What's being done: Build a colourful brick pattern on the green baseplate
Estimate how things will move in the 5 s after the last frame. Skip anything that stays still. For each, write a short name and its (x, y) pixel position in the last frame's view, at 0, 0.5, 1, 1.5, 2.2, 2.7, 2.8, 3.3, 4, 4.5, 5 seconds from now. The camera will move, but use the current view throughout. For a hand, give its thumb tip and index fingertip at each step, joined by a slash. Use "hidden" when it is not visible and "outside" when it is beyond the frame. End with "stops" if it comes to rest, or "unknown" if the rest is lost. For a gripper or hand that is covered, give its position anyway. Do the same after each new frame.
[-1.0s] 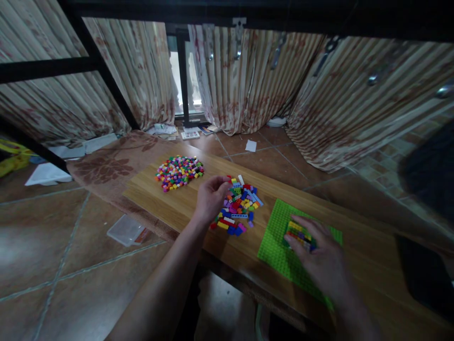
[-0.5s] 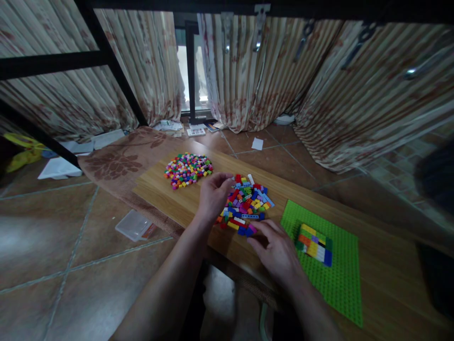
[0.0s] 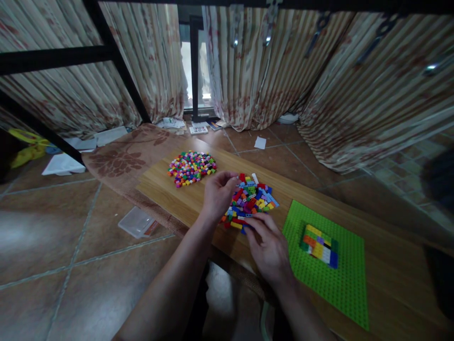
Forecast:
orange brick: hidden hidden hidden hidden (252, 202) (252, 202) (252, 202) (253, 202) (288, 206) (316, 227) (311, 243)
long yellow brick: (236, 225) (236, 223) (259, 218) (256, 221) stops
left hand: (243, 178)/(240, 177) (244, 178)/(241, 177) (243, 178)/(241, 177) (237, 177)/(237, 175) (236, 192)/(240, 189) (241, 201)/(248, 203) (238, 200)/(246, 199) (247, 201)/(256, 200) (290, 209)/(288, 207) (303, 223)/(298, 223) (304, 235)/(305, 238)
right hand: (249, 228)/(242, 220) (240, 225)/(235, 224) (261, 221)/(258, 219) (260, 224)/(256, 221) (267, 222)/(261, 216) (264, 224)/(257, 219) (265, 224)/(258, 220) (268, 225)/(259, 222) (295, 224)/(297, 209) (321, 232)/(316, 225) (314, 246)/(310, 242)

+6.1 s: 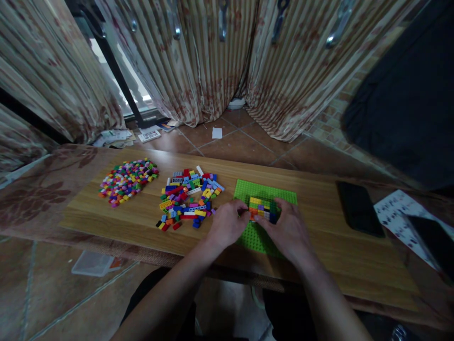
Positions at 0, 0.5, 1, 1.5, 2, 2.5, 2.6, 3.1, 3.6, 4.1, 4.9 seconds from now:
left hand: (248, 213)/(250, 214) (247, 213)/(250, 215) (238, 205)/(246, 205) (244, 209)/(251, 209) (234, 205)/(242, 202) (223, 199)/(232, 199) (221, 199)/(230, 199) (219, 198)/(229, 196) (188, 186)/(197, 203) (182, 183)/(193, 200) (192, 180)/(199, 198)
right hand: (258, 214)/(275, 199) (256, 214)/(271, 199) (295, 200)/(290, 199) (278, 204)/(275, 202) (240, 215)/(252, 196) (238, 220)/(254, 196) (238, 220)/(254, 197) (241, 213)/(255, 192) (182, 174)/(181, 171) (180, 188)/(175, 179) (185, 186)/(178, 184)

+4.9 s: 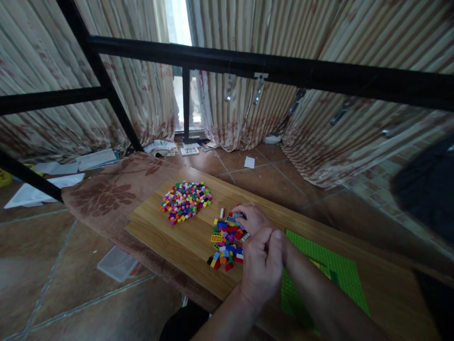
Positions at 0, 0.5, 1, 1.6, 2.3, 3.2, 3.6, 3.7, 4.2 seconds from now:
light grey-blue brick: (237, 215) (303, 245) (347, 269) (332, 265) (310, 258) (310, 260) stops
left hand: (280, 233)/(282, 254) (298, 240)/(302, 246) (309, 254)/(311, 251) (307, 257)/(312, 255) (306, 256)/(312, 255) (311, 262)/(318, 259) (298, 260)/(303, 247) (298, 262)/(302, 248) (297, 258)/(301, 253)
right hand: (238, 219)/(232, 215) (313, 248)/(305, 240) (365, 281)/(355, 267) (351, 274)/(342, 265) (325, 267)/(323, 264) (319, 270)/(318, 268) (321, 272)/(317, 267) stops

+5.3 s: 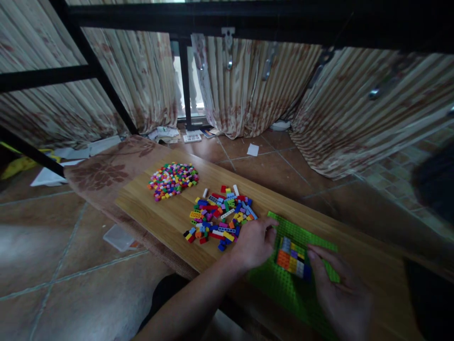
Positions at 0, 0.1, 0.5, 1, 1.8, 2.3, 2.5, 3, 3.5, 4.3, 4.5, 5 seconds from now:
dark blue brick: hidden hidden hidden hidden (289, 244) (302, 248) (295, 246) stops
left hand: (273, 232)/(281, 228) (266, 226)/(275, 224) (210, 196)/(215, 194) (199, 205)/(207, 200) (296, 252)/(294, 244) (279, 237)/(283, 234) (282, 240)/(286, 237) (283, 240)/(287, 238) (284, 241)/(288, 240) (275, 232)/(281, 232) (261, 220)/(267, 220) (223, 205)/(230, 199)
right hand: (312, 254)/(309, 249) (310, 255)/(306, 250) (308, 256)/(305, 250) (307, 254)/(304, 248) (284, 258)/(289, 239) (303, 254)/(303, 241) (294, 253)/(293, 239) (290, 250)/(292, 239) (289, 250)/(292, 240) (310, 248)/(309, 241) (310, 248)/(308, 243) (310, 249)/(307, 245)

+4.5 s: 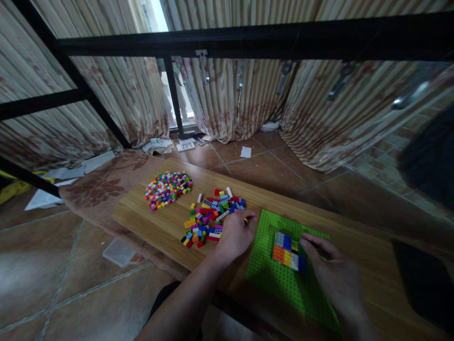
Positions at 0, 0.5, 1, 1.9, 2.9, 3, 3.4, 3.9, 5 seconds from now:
dark green brick: hidden hidden hidden (225, 205) (285, 249) (286, 250) (305, 239) (322, 241) (304, 248)
small purple brick: hidden hidden hidden hidden hidden hidden (281, 237) (268, 231) hidden
left hand: (254, 219)/(260, 218) (217, 209)/(224, 202) (222, 214)/(223, 205) (225, 213)/(229, 201) (291, 252)/(291, 247) (290, 251)/(288, 244) (284, 237)/(286, 233) (272, 229)/(273, 228) (279, 232)/(274, 236)
right hand: (302, 240)/(301, 236) (302, 241)/(300, 238) (300, 243)/(298, 241) (298, 240)/(295, 238) (275, 257)/(280, 240) (276, 257)/(281, 242) (304, 248)/(305, 231) (326, 243)/(322, 234) (302, 252)/(302, 240)

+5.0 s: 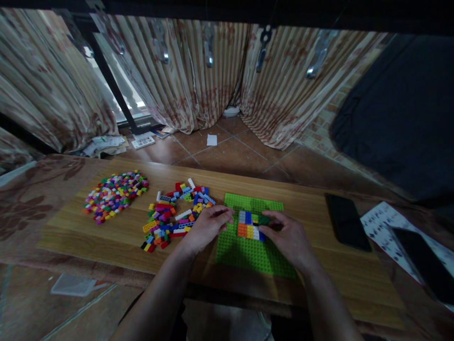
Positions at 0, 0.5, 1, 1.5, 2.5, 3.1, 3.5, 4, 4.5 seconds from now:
small purple brick: hidden hidden hidden hidden (238, 220) (243, 222) (279, 207) (285, 207) (275, 208)
left hand: (237, 213)/(235, 218) (239, 213)/(236, 218) (245, 219)/(249, 219) (243, 229)/(257, 224) (226, 199)/(246, 210) (228, 201)/(248, 210) (221, 201)/(233, 204) (218, 206)/(223, 211) (184, 204)/(194, 198)
right hand: (260, 225)/(261, 214) (257, 224)/(252, 205) (256, 223)/(253, 202) (256, 223)/(254, 198) (267, 217)/(264, 210) (245, 225)/(242, 221) (277, 210)/(278, 208) (281, 210)/(286, 206) (277, 213)/(280, 208)

